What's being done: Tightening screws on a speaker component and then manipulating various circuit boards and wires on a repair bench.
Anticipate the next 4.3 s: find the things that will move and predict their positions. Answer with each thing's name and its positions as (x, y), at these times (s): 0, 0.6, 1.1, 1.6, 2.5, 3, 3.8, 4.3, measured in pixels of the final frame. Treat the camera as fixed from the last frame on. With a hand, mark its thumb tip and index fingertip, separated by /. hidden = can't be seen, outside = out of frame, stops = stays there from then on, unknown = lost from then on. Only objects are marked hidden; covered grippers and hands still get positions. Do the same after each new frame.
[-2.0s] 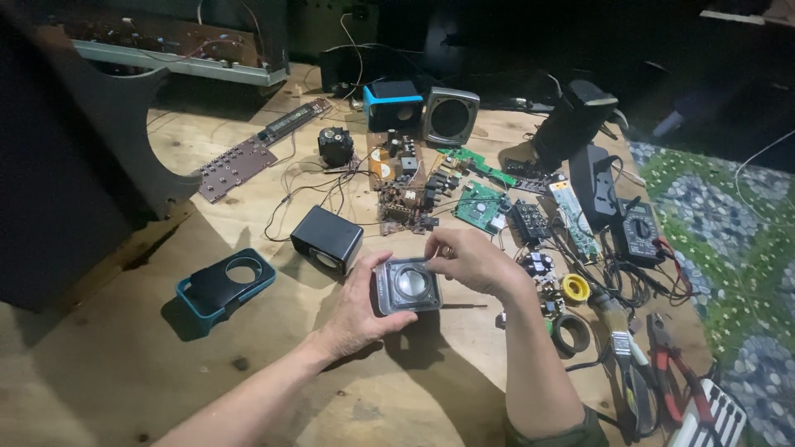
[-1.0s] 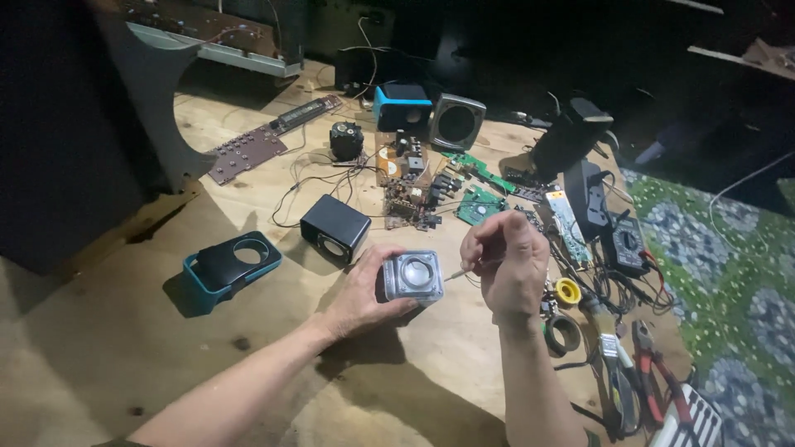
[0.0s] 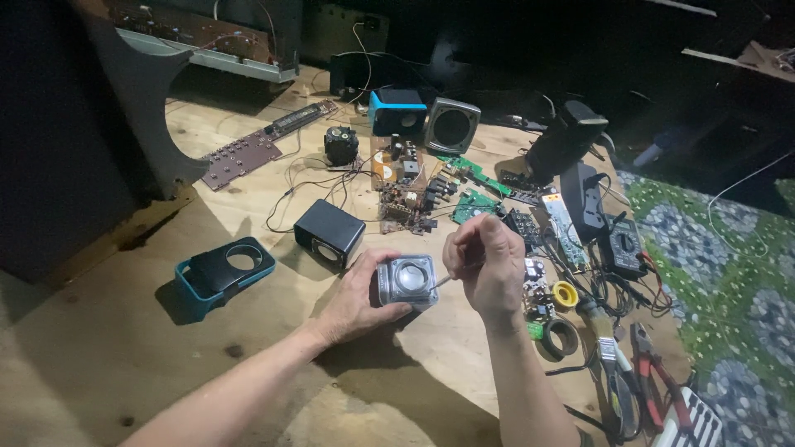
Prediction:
thin metal screwdriver: (451, 276) (449, 279) (448, 276) (456, 280) (465, 294) stops
small black cube speaker: (328, 233) (328, 233) (328, 233) (328, 233) (342, 236) (357, 252) stops
left hand: (412, 312)/(397, 256) (410, 311)/(397, 257) (413, 314)/(399, 256) (399, 298)/(392, 254) (358, 240)/(335, 207) (391, 220)/(381, 212) (405, 208)/(408, 201) (398, 213)/(403, 216)
right hand: (492, 216)/(456, 244) (472, 222)/(448, 229) (486, 210)/(444, 232) (441, 236)/(438, 228) (433, 239)/(429, 241) stops

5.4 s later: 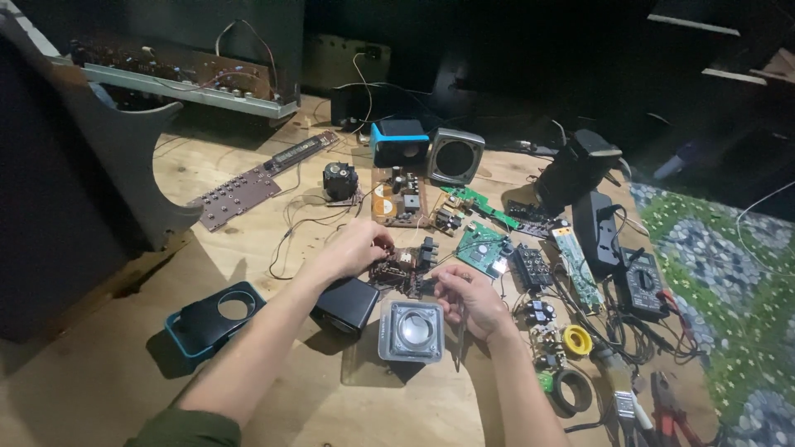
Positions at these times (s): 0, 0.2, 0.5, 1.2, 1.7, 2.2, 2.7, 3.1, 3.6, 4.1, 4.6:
thin metal screwdriver: (461, 338) (461, 338) (464, 325) (445, 269) (491, 333) (480, 351) (480, 351) (480, 351) (480, 351) hidden hidden
right hand: (439, 273)/(434, 274) (440, 272)/(433, 274) (451, 261)/(444, 268) (499, 227)/(470, 251) (470, 264)/(479, 286) (495, 291)/(498, 283) (493, 285)/(493, 282) (496, 292)/(493, 290) (431, 285)/(418, 275) (410, 288)/(422, 279) (409, 284)/(425, 275)

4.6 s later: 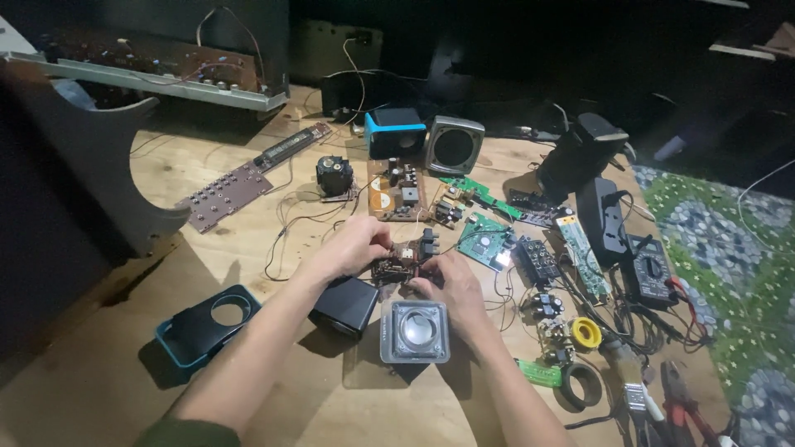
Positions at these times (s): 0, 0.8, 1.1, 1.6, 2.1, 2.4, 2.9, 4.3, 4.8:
left hand: (386, 255)/(389, 252) (402, 254)/(404, 255) (397, 254)/(401, 236) (385, 245)/(390, 229) (387, 248)/(394, 247) (399, 258)/(402, 257) (396, 260)/(398, 259) (399, 263)/(409, 249) (400, 257)/(407, 245)
right hand: (410, 282)/(427, 272) (423, 275)/(428, 277) stops

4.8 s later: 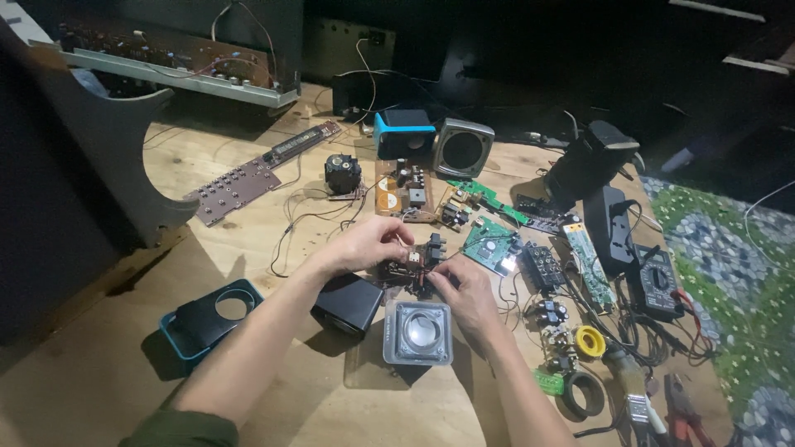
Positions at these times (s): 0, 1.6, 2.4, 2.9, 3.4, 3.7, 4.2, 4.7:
right hand: (429, 276)/(435, 279) (424, 273)/(427, 274) (422, 274)/(424, 275) (427, 275)/(429, 273) (430, 270)/(428, 261) (436, 269)/(441, 247) stops

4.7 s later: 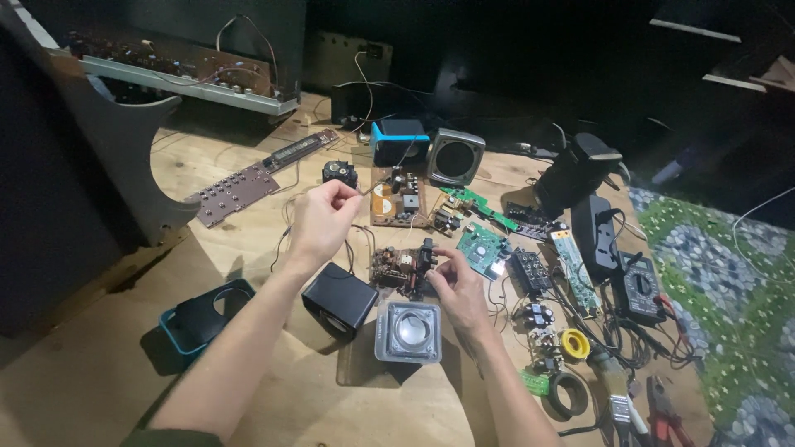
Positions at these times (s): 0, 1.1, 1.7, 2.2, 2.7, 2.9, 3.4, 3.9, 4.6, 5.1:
left hand: (361, 200)/(361, 199) (377, 238)/(380, 239) (397, 274)/(394, 264) (388, 268)/(393, 263) (381, 274)/(390, 265) (387, 279)/(392, 267) (389, 280)/(394, 269) (390, 281)/(393, 275) stops
right hand: (429, 276)/(432, 254) (428, 277)/(432, 255) (427, 275)/(430, 253) (429, 275)/(432, 254) (430, 275)/(433, 255) (424, 277)/(427, 269) (408, 292)/(423, 281) stops

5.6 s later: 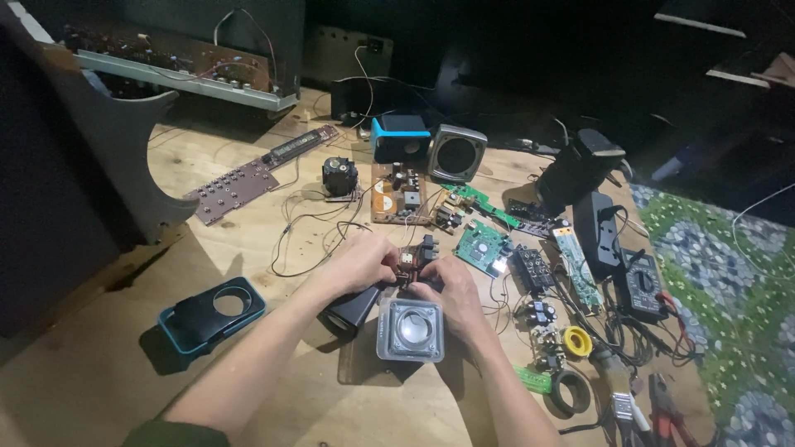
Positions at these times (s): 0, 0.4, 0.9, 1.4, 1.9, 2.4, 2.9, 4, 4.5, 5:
thin black wires: (316, 225) (316, 225) (328, 236) (331, 237) (330, 238) (331, 238) (331, 239) (331, 239) (331, 238) (315, 229)
left hand: (391, 278)/(396, 275) (392, 269)/(398, 261) (357, 229)/(361, 227) (343, 224)/(343, 220) (348, 228)/(346, 221) (335, 228)/(342, 224) (349, 223)/(340, 237) (346, 226)/(345, 218) (360, 220)/(360, 219) (390, 257)/(392, 261)
right hand: (407, 286)/(425, 276) (409, 286)/(424, 281) (418, 279)/(424, 278) stops

